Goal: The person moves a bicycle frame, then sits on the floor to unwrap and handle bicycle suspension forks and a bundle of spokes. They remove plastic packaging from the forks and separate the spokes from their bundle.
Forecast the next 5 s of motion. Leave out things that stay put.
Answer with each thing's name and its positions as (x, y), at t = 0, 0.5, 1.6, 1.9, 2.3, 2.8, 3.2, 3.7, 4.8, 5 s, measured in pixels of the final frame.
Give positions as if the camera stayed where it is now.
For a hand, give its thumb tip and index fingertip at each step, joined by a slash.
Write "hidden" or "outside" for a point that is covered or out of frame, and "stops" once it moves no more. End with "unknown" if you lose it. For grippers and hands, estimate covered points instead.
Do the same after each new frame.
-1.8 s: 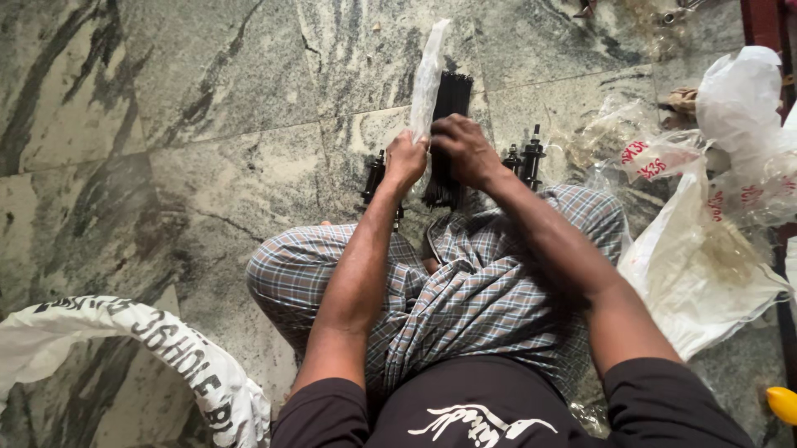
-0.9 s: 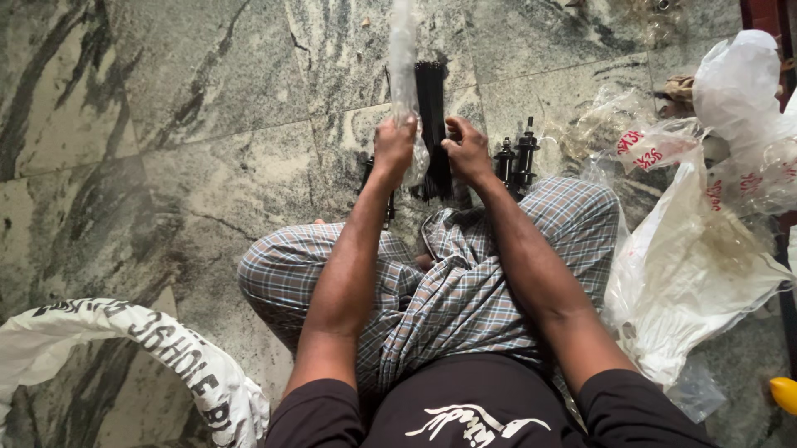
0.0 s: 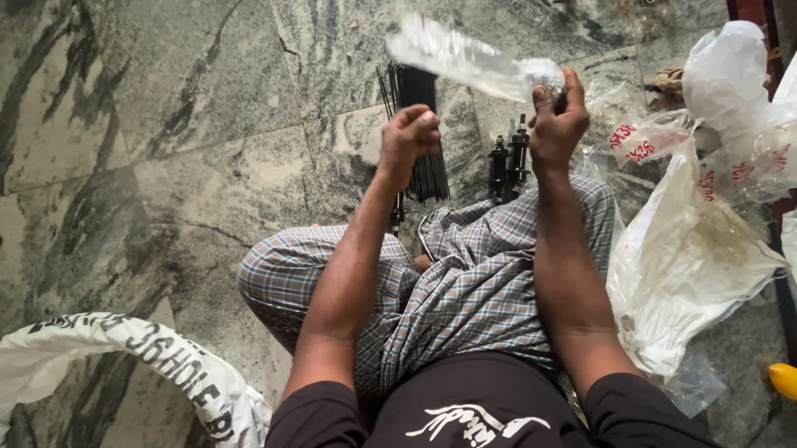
long clear plastic sleeve: (473, 62) (535, 80) (467, 108) (462, 122) (630, 116) hidden hidden hidden (755, 100) (755, 100)
small packet of silver spoke nipples: (539, 75) (593, 83) (503, 97) stops
black bicycle wheel hub: (378, 183) (378, 183) (378, 183) (378, 183) (378, 183) (378, 183) (378, 183) (391, 209) (404, 182) (398, 147)
black bicycle wheel hub: (397, 212) (397, 212) (397, 212) (397, 212) (397, 212) (397, 212) (397, 212) (408, 196) (488, 157) (483, 158)
left hand: (429, 116)/(429, 109) (438, 127)/(435, 126) (448, 135)/(448, 111) (464, 153)/(472, 143) (431, 121)/(433, 120) (373, 147)/(376, 146) (370, 153)/(373, 150) (389, 176)/(374, 169) (389, 138)/(388, 107) (379, 129)/(380, 116)
right hand: (538, 87)/(559, 70) (599, 79)/(601, 78) (459, 172)/(453, 163) (472, 158)/(477, 133) (622, 103)/(614, 101) (449, 152)/(451, 149) (386, 189)/(415, 186) (393, 195)/(407, 181) (434, 146)/(449, 133) (417, 144)/(439, 127)

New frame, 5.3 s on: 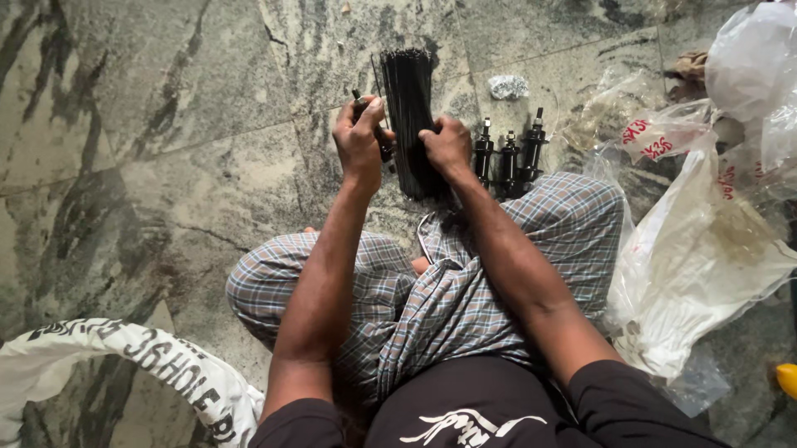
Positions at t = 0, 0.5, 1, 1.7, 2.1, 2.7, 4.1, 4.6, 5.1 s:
large bundle of black spokes: (412, 122) (414, 119) (410, 142) stops
black bicycle wheel hub: (372, 127) (343, 134) (261, 295) (257, 326) outside (67, 296) (23, 238) hidden hidden
small bunch of black spokes: hidden hidden (408, 158) (494, 127) (554, 141) (563, 148) (501, 104) (544, 89) (574, 66)
left hand: (374, 101)/(376, 101) (363, 93)/(371, 93) (353, 111)/(364, 119) (381, 137)/(369, 127) (399, 125)/(388, 106) (389, 129)/(374, 103) (368, 116)/(367, 99) (345, 72)/(332, 56) (356, 54)/(337, 36)
right hand: (421, 131)/(433, 128) (435, 111)/(435, 123) (391, 168)/(385, 164) (456, 145)/(448, 141) (484, 141)/(471, 132) (456, 126)/(444, 116) (416, 103)/(408, 103) (448, 88)/(439, 80) (486, 59)/(476, 39)

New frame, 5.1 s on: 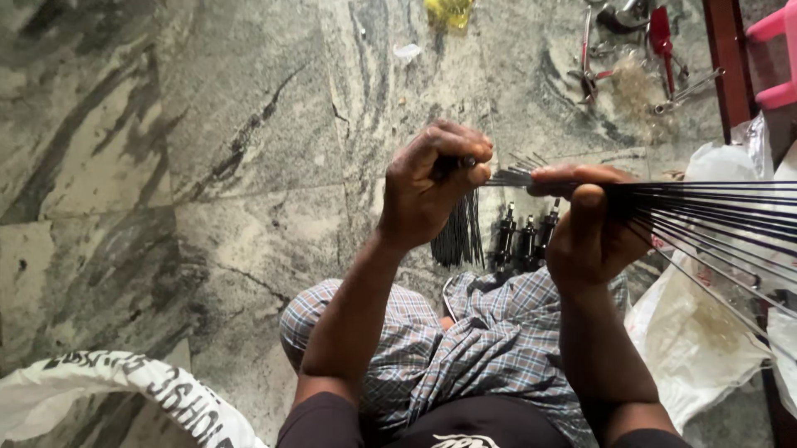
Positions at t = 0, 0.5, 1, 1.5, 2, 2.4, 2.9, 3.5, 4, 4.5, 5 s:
black bicycle wheel hub: (456, 163) (460, 174) (456, 172) (456, 163) (456, 166) (455, 166) (448, 160) (453, 161) (451, 158) (456, 160) (431, 146)
small bunch of black spokes: (654, 209) (633, 218) (636, 197) (636, 204) (629, 200) (628, 206) (610, 225) (616, 205) (612, 197) (625, 194) (611, 162)
left hand: (488, 174)/(478, 161) (496, 181)/(483, 169) (489, 178)/(480, 167) (484, 167)/(481, 153) (487, 171)/(484, 156) (489, 172)/(482, 155) (481, 159)/(474, 145) (485, 163)/(477, 149) (479, 160)/(477, 146) (485, 164)/(482, 148) (448, 142)/(453, 138)
right hand: (593, 195)/(574, 176) (555, 197)/(549, 178) (561, 177)/(550, 169) (566, 185)/(550, 178) (560, 174)/(548, 172) (552, 177)/(538, 176) (526, 194)/(525, 184) (538, 175)/(532, 179) (531, 177)/(524, 182) (539, 165)/(529, 165) (537, 161)/(530, 158)

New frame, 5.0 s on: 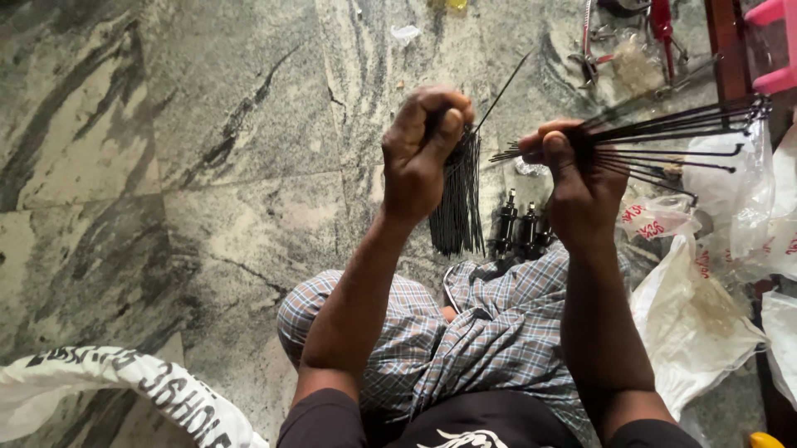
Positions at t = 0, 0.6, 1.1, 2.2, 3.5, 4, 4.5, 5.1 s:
black bicycle wheel hub: (442, 122) (456, 134) (451, 134) (454, 136) (449, 130) (448, 126) (449, 133) (455, 140)
small bunch of black spokes: (629, 139) (645, 146) (528, 149) (626, 151) (561, 146) (658, 181) (661, 184) (627, 155)
left hand: (460, 117)/(465, 113) (485, 135)/(477, 126) (483, 133)/(471, 125) (485, 138)/(479, 131) (477, 132)/(481, 124) (475, 124)/(479, 110) (484, 134)/(480, 117) (495, 143)/(490, 123)
right hand: (551, 139)/(543, 137) (567, 128)/(555, 129) (499, 149)/(510, 149) (547, 133)/(541, 136) (520, 146)/(519, 149) (616, 161)/(586, 139) (622, 165)/(598, 142) (561, 139)/(543, 127)

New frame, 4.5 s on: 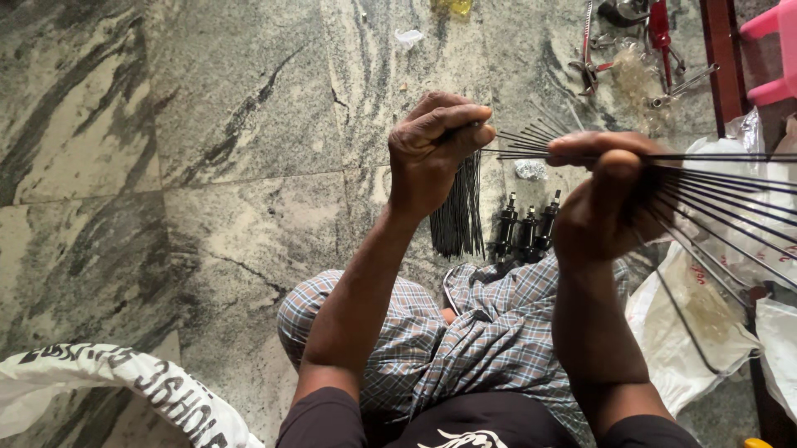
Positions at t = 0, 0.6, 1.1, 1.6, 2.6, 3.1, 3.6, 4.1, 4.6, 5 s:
small bunch of black spokes: (666, 184) (632, 156) (626, 156) (563, 157) (576, 142) (565, 144) (547, 141) (591, 130) (649, 177) (630, 187)
left hand: (489, 135)/(486, 118) (500, 144)/(495, 124) (496, 140)/(491, 121) (493, 139)/(490, 121) (478, 125)/(465, 123) (489, 136)/(478, 127) (497, 143)/(488, 129) (490, 131)/(482, 120) (497, 136)/(488, 122) (500, 137)/(491, 121)
right hand: (629, 165)/(603, 143) (567, 140)/(548, 128) (564, 136)/(548, 136) (525, 134)/(521, 134) (554, 141)/(543, 141) (535, 156)/(524, 153) (527, 147)/(523, 146) (553, 137)/(545, 137) (584, 153)/(564, 144) (560, 159)/(547, 146)

